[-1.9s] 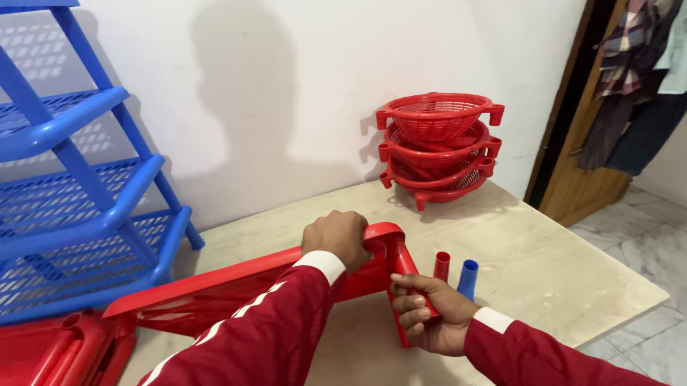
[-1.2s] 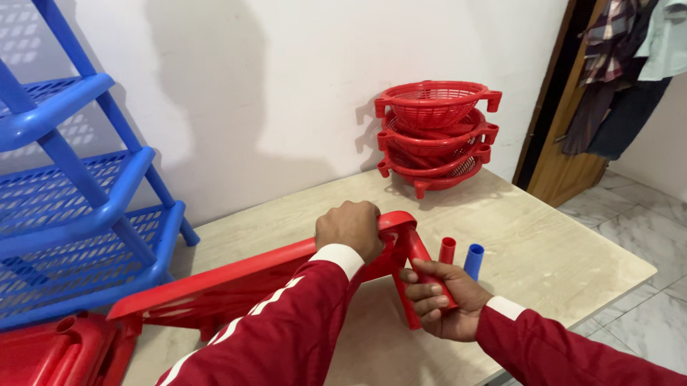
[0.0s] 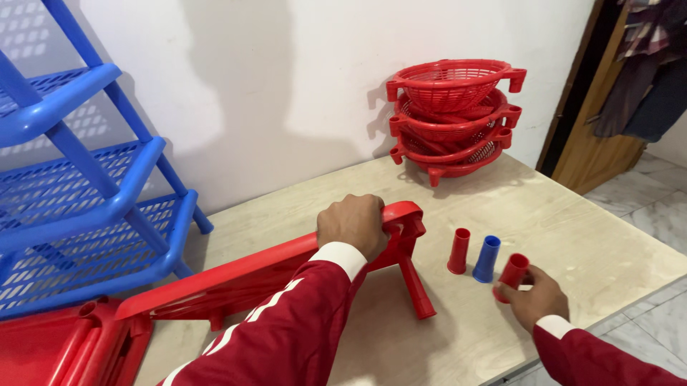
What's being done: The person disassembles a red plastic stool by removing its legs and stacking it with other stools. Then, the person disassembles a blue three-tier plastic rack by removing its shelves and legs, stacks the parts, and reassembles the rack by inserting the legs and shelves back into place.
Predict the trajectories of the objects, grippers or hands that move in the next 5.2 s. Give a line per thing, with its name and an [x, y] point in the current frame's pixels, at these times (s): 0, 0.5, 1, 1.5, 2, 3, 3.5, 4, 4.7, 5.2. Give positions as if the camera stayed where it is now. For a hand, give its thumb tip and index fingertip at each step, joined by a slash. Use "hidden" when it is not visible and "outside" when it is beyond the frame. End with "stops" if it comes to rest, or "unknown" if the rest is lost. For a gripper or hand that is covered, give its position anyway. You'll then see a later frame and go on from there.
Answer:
red plastic tray shelf: [263, 274] [268, 272] [268, 273] [342, 196] [351, 176] [343, 181] [345, 175] [341, 177] stops
red plastic leg: [512, 277] [516, 295] stops
red plastic leg: [416, 289] [416, 289] [416, 289] [447, 176] [488, 158] [424, 156] [418, 163] [410, 163] [396, 155] [401, 171]
left hand: [379, 234]/[376, 221] [385, 239]/[379, 221] [384, 235]/[383, 217] [364, 171]/[352, 152] [310, 191]/[297, 142] [347, 138]/[340, 116] [342, 132]/[337, 124] [339, 138]/[333, 126] [334, 140]/[331, 128] [334, 139]/[332, 135]
right hand: [498, 287]/[520, 272] [499, 307]/[535, 296] [449, 281]/[463, 277] [424, 197]/[430, 202] [457, 122]/[450, 132] [398, 107]/[405, 125] [383, 151]/[400, 155] [410, 118]/[402, 149] [423, 128]/[386, 141] [389, 160]/[399, 184]

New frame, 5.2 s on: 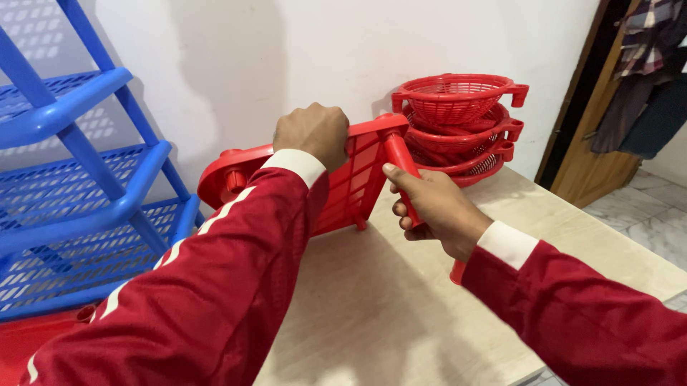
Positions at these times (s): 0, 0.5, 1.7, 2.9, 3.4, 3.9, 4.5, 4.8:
red plastic tray shelf: [338, 184] [337, 186] [330, 283] [331, 305] stops
red plastic leg: [510, 302] [510, 302] [510, 302] [510, 302] [510, 302] [508, 285] [385, 319] [356, 330]
red plastic leg: [406, 179] [407, 173] [452, 314] [432, 293] [386, 337] [364, 347] [360, 353] [361, 368]
left hand: [336, 149]/[334, 145] [339, 151]/[335, 147] [399, 351]/[386, 328] [377, 367]/[380, 357] [380, 339]/[386, 345] [359, 344]/[356, 349] [347, 324]/[341, 336] [347, 327]/[335, 336]
right hand: [390, 169]/[399, 193] [424, 157]/[397, 171] [449, 298]/[441, 312] [421, 289]/[428, 294] [385, 330]/[394, 319] [493, 294]/[538, 296] [380, 319]/[393, 314] [379, 321]/[386, 316]

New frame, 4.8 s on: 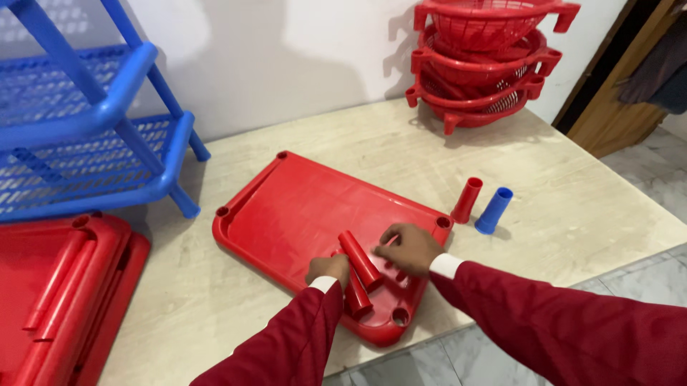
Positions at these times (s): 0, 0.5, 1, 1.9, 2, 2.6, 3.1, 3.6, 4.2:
red plastic tray shelf: [331, 236] [331, 236] [331, 236] [331, 236] [331, 236] [331, 236] [338, 231] [353, 221] [328, 168]
red plastic leg: [355, 292] [341, 275] stops
red plastic leg: [467, 200] [467, 200] [467, 200] [375, 183] [345, 204] [304, 239] stops
blue plastic leg: [494, 210] [499, 208] [465, 233] [289, 230] [287, 228] [278, 243] [288, 249] stops
left hand: [344, 255]/[333, 263] [369, 212]/[402, 217] [402, 240]/[408, 240] [303, 234]/[303, 238] [302, 232]/[301, 237] [284, 246]/[278, 253] [278, 268]/[263, 285] [309, 268]/[295, 280] [323, 211]/[316, 219]
right hand: [377, 251]/[384, 247] [474, 215]/[518, 203] [447, 229]/[453, 230] [364, 171]/[374, 150] [332, 186]/[345, 165] [312, 199]/[319, 185] [346, 297]/[349, 304] [386, 270]/[387, 275] [414, 173]/[405, 198]

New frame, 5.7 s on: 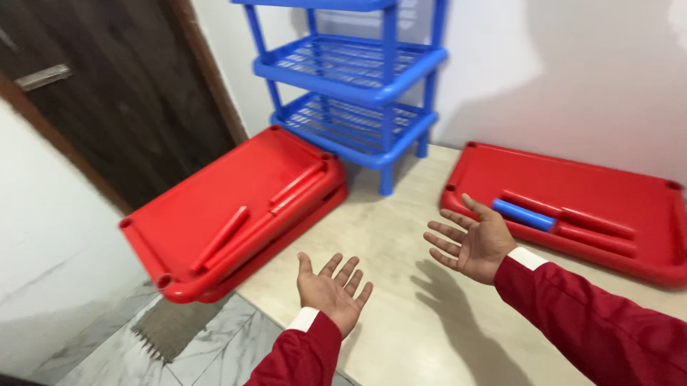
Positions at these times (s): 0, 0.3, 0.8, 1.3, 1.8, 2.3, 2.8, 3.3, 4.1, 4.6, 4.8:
stack of red trays with tubes: [236, 209] [236, 209] [236, 209] [298, 225] [282, 217] [266, 221] [279, 241] [300, 243] [328, 246] [332, 239] [332, 239]
left hand: [299, 255]/[338, 256] [219, 247]/[257, 248] [99, 244]/[123, 252] [152, 235]/[159, 254] [130, 233]/[170, 235] [116, 238]/[153, 241] [123, 251]/[156, 247] [127, 247]/[170, 246] [158, 238]/[199, 245] [159, 225]/[200, 230] [161, 227]/[202, 235]
right hand: [464, 196]/[442, 212] [388, 183]/[379, 202] [339, 150]/[363, 170] [336, 154]/[369, 160] [332, 152]/[360, 169] [322, 152]/[336, 170] [347, 171]/[350, 189] [373, 173]/[373, 197] [396, 199]/[412, 199] [401, 197]/[413, 194] [399, 196]/[411, 192]

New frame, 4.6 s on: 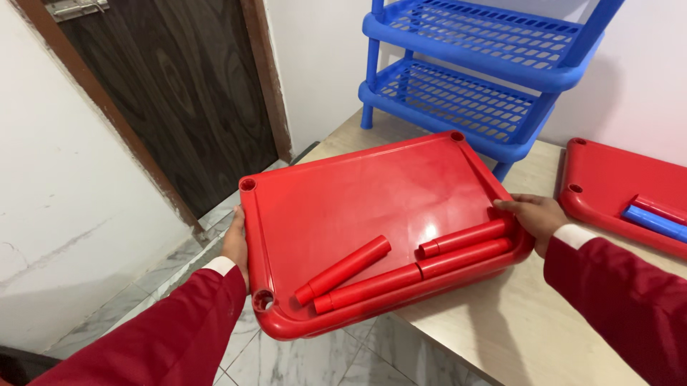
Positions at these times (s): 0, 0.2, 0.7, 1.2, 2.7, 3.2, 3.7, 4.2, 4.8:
stack of red trays with tubes: [378, 231] [379, 231] [378, 224] [377, 225] outside outside outside outside outside
left hand: [236, 206]/[272, 215] [237, 209]/[274, 221] [240, 201]/[275, 211] [245, 221]/[273, 229] [565, 162]/[565, 179] [582, 137]/[579, 152] [578, 136]/[577, 150] [543, 135]/[552, 165] [587, 212]/[559, 238]
right hand: [500, 202]/[504, 199] [499, 202]/[504, 197] [494, 196]/[501, 193] [511, 193]/[490, 211] outside outside outside outside outside

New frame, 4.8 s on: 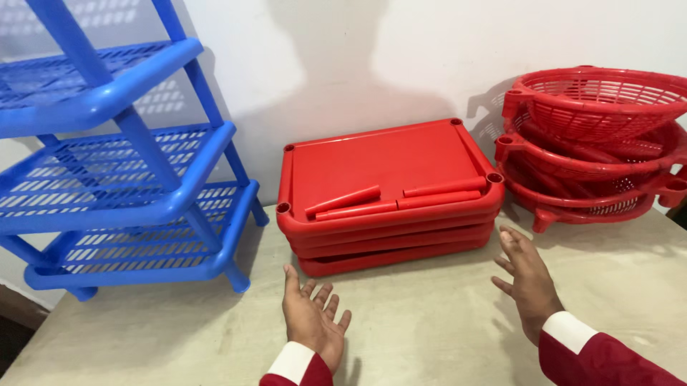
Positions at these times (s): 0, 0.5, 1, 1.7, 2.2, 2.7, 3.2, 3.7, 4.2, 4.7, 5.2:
blue plastic tiered rack: [113, 155] [113, 155] [84, 135] [68, 166] [78, 190] [66, 210] [60, 193] [68, 184] [40, 196] [33, 211] [24, 223]
left hand: [285, 266]/[311, 281] [180, 265]/[233, 263] [77, 181]/[118, 184] [102, 227]/[132, 228] [147, 248]/[163, 258] outside/[63, 250] [73, 191]/[91, 197] [159, 160]/[116, 96] [7, 146]/[9, 147] outside outside
right hand: [505, 230]/[504, 228] [389, 233]/[388, 225] [158, 153]/[212, 148] [185, 142]/[207, 151] [223, 152]/[238, 158] [216, 172]/[233, 168] [216, 176]/[231, 167] [173, 12]/[194, 4] [22, 52]/[62, 30] [51, 146]/[123, 171] outside/[17, 228]

